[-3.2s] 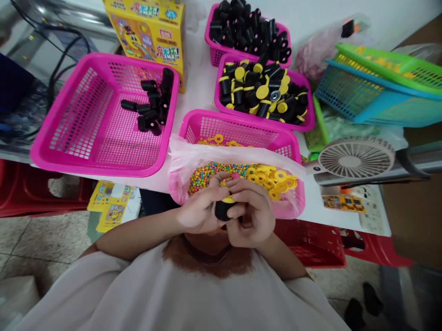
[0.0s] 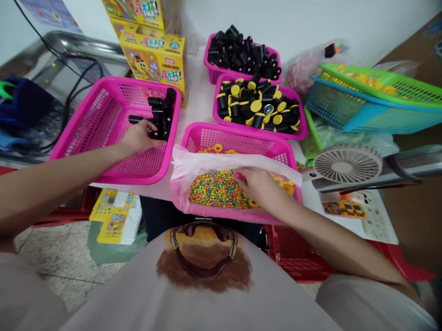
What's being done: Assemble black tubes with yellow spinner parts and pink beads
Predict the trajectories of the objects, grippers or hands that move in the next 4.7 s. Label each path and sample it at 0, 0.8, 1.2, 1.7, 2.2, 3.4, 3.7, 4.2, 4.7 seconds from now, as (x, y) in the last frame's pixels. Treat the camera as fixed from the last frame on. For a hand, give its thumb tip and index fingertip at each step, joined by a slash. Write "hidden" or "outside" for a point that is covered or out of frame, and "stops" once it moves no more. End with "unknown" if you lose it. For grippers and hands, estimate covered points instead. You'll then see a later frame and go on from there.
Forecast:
black tube with pink center: (158, 135) (213, 183) (213, 181) (213, 181) (209, 177) stops
black tube with pink center: (152, 134) (199, 189) (202, 189) (202, 190) (196, 186) stops
left hand: (171, 136)/(156, 132) (212, 191)/(217, 178) (211, 191)/(220, 175) (212, 189)/(216, 176) (215, 187)/(213, 169) (214, 184)/(216, 171) stops
right hand: (240, 177)/(235, 178) (226, 190)/(216, 185) (232, 179)/(213, 178) (244, 187)/(231, 189) (223, 194)/(213, 194) unknown

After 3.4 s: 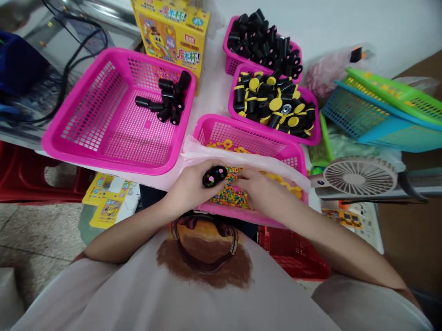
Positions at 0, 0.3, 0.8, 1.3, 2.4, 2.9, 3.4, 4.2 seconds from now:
black tube with pink center: (220, 173) (220, 172) (219, 179) (219, 175) (243, 208) (239, 206) (239, 208) (241, 204)
black tube with pink center: (209, 179) (209, 180) (210, 181) (208, 183) (229, 207) stops
left hand: (224, 181)/(228, 168) (224, 181)/(227, 169) (222, 182)/(229, 169) (223, 183)/(226, 170) (249, 216)/(244, 171) (249, 216)/(244, 169) (248, 218)/(244, 173) (248, 211)/(244, 168)

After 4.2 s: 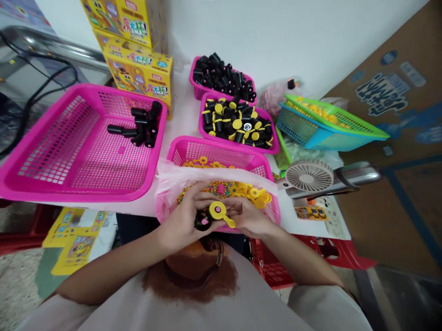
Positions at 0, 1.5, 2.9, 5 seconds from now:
black tube with pink center: (202, 220) (200, 200) (208, 233) hidden
left hand: (223, 222)/(212, 184) (209, 207)/(202, 186) (211, 201)/(212, 199) unknown
right hand: (224, 226)/(213, 207) (239, 196)/(239, 197) (209, 231)/(211, 217) (262, 211)/(256, 203)

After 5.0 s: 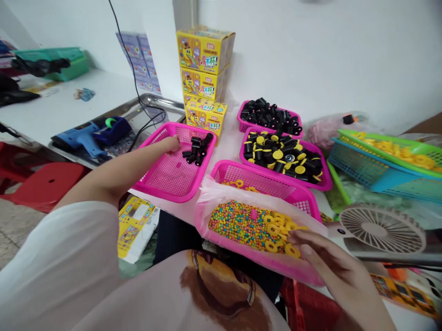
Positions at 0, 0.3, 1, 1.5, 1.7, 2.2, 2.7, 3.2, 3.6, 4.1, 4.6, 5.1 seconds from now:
black tube with pink center: hidden (180, 143) (202, 180) (238, 239) (239, 259) (229, 234) (234, 216) (232, 210) (233, 207) (234, 212) (233, 210) (232, 208)
black tube with pink center: hidden hidden hidden (223, 240) (222, 255) (212, 233) (221, 219) (222, 212) (222, 212) (225, 216) (224, 214) (222, 212)
right hand: (302, 247)/(295, 237) (307, 255)/(300, 247) (282, 248)/(273, 243) (232, 256)/(228, 216) (221, 262)/(230, 232) (247, 224)/(249, 227) (260, 217)/(256, 220) (254, 231)/(239, 226) (242, 227)/(236, 220) (254, 209)/(229, 206) (260, 229)/(252, 230) (243, 230)/(236, 223)

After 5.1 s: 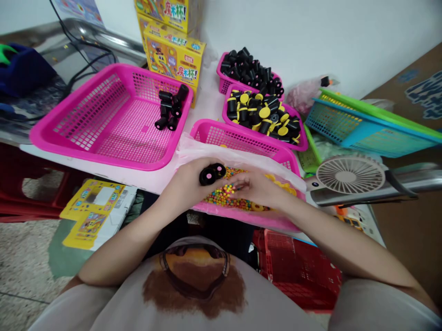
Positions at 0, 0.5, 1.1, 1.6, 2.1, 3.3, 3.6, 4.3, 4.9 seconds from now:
black tube with pink center: (218, 171) (218, 169) (217, 170) (218, 169) (220, 172) (223, 190) (222, 188) (222, 188) hidden
black tube with pink center: (207, 177) (209, 175) (209, 173) (209, 173) (209, 178) (210, 192) (210, 189) (207, 188) (205, 189)
left hand: (225, 181)/(224, 167) (222, 178)/(224, 164) (224, 177)/(224, 171) (224, 177)/(228, 167) (225, 182)/(228, 170) (234, 202)/(225, 165) (231, 199)/(224, 162) (236, 203)/(221, 154) (228, 196)/(216, 155)
right hand: (230, 195)/(222, 189) (234, 167)/(208, 165) (223, 166)/(203, 169) (248, 169)/(215, 172) unknown

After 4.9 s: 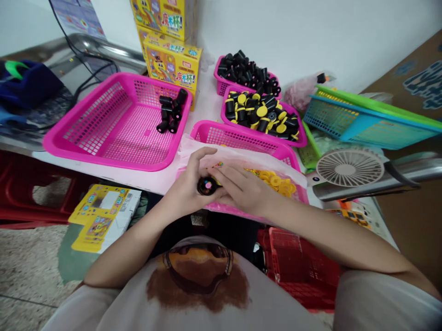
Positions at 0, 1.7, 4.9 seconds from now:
black tube with pink center: (207, 186) (200, 183) (266, 232)
left hand: (229, 191)/(215, 154) (223, 190)/(208, 189) (284, 230)/(289, 216)

